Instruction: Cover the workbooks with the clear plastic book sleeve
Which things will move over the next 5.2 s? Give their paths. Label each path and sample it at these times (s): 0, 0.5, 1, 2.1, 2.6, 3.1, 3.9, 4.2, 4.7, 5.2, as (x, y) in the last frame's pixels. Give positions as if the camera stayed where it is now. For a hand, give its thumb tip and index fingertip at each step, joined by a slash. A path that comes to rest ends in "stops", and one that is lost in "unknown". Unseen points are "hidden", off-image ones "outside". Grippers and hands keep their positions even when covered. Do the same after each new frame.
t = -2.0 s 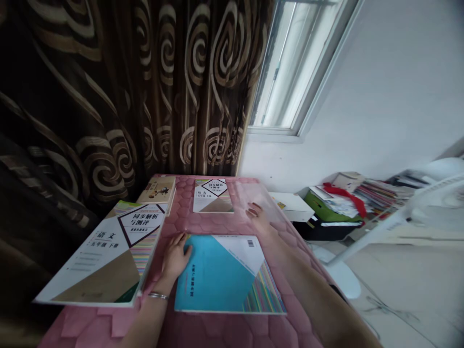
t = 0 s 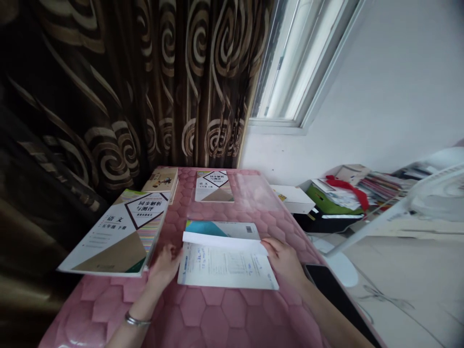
blue and white workbook: (226, 255) (227, 253) (224, 275) (223, 279) (223, 280) stops
clear plastic book sleeve: (220, 214) (220, 214) (220, 214) (220, 214) (220, 218) (217, 218) (211, 216) (210, 216) (215, 216) (216, 216)
right hand: (265, 243)/(259, 244) (266, 256)/(262, 258) (264, 232)/(260, 231) (197, 260)/(197, 240) (196, 260)/(198, 241) (191, 264)/(197, 247) (186, 264)/(185, 240) (188, 264)/(186, 241) (255, 237)/(260, 236) (251, 231)/(257, 239)

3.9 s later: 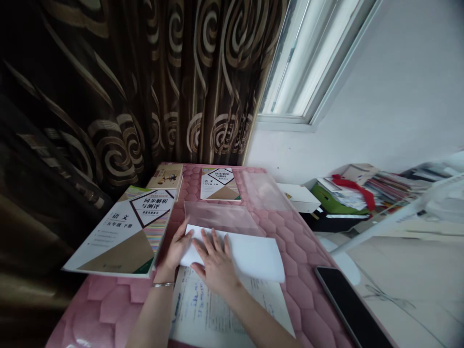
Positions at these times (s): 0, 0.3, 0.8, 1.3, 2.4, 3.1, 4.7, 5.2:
clear plastic book sleeve: (224, 217) (224, 218) (229, 217) (231, 216) (234, 225) (233, 224) (229, 220) (228, 220)
left hand: (192, 230)/(191, 217) (194, 231)/(191, 216) (194, 230)/(189, 216) (192, 229)/(188, 217) (188, 234)/(184, 228) (191, 232)/(189, 227) (245, 244)/(233, 230) (246, 243)/(234, 227)
right hand: (194, 265)/(193, 240) (195, 265)/(193, 241) (265, 238)/(269, 236) (261, 232)/(266, 239) unknown

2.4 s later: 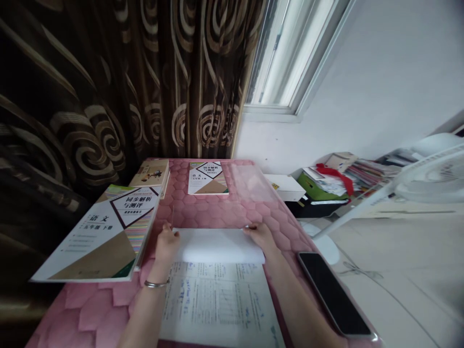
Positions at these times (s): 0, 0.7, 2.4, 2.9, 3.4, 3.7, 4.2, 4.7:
clear plastic book sleeve: (212, 222) (212, 220) (210, 215) (209, 215) (209, 212) stops
left hand: (175, 232)/(171, 226) (177, 230)/(175, 225) (231, 237)/(221, 224) (232, 236)/(221, 221) (232, 233)/(222, 219) (230, 234)/(220, 221) (224, 234)/(215, 220) (223, 234)/(217, 220)

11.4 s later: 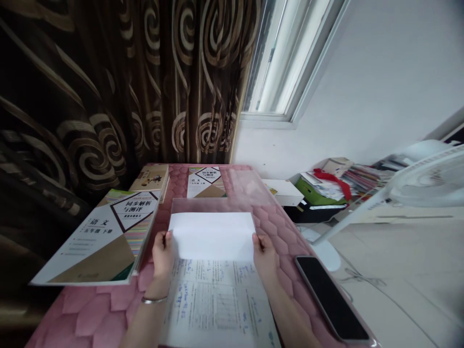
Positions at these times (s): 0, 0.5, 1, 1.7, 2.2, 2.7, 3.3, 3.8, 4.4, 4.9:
blue and white workbook: (216, 273) (217, 271) (217, 268) (216, 268) (216, 268) (216, 267) (218, 265) stops
clear plastic book sleeve: (211, 206) (215, 205) (215, 203) (212, 202) (212, 202) (213, 202) (219, 200) (219, 199) (218, 200) (214, 200)

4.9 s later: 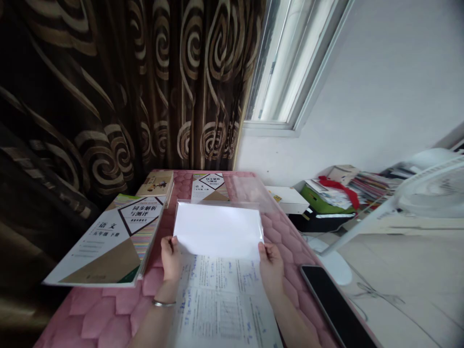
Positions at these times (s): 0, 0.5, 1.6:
right hand: (260, 243)/(259, 249) (261, 240)/(259, 247) (258, 236)/(257, 238)

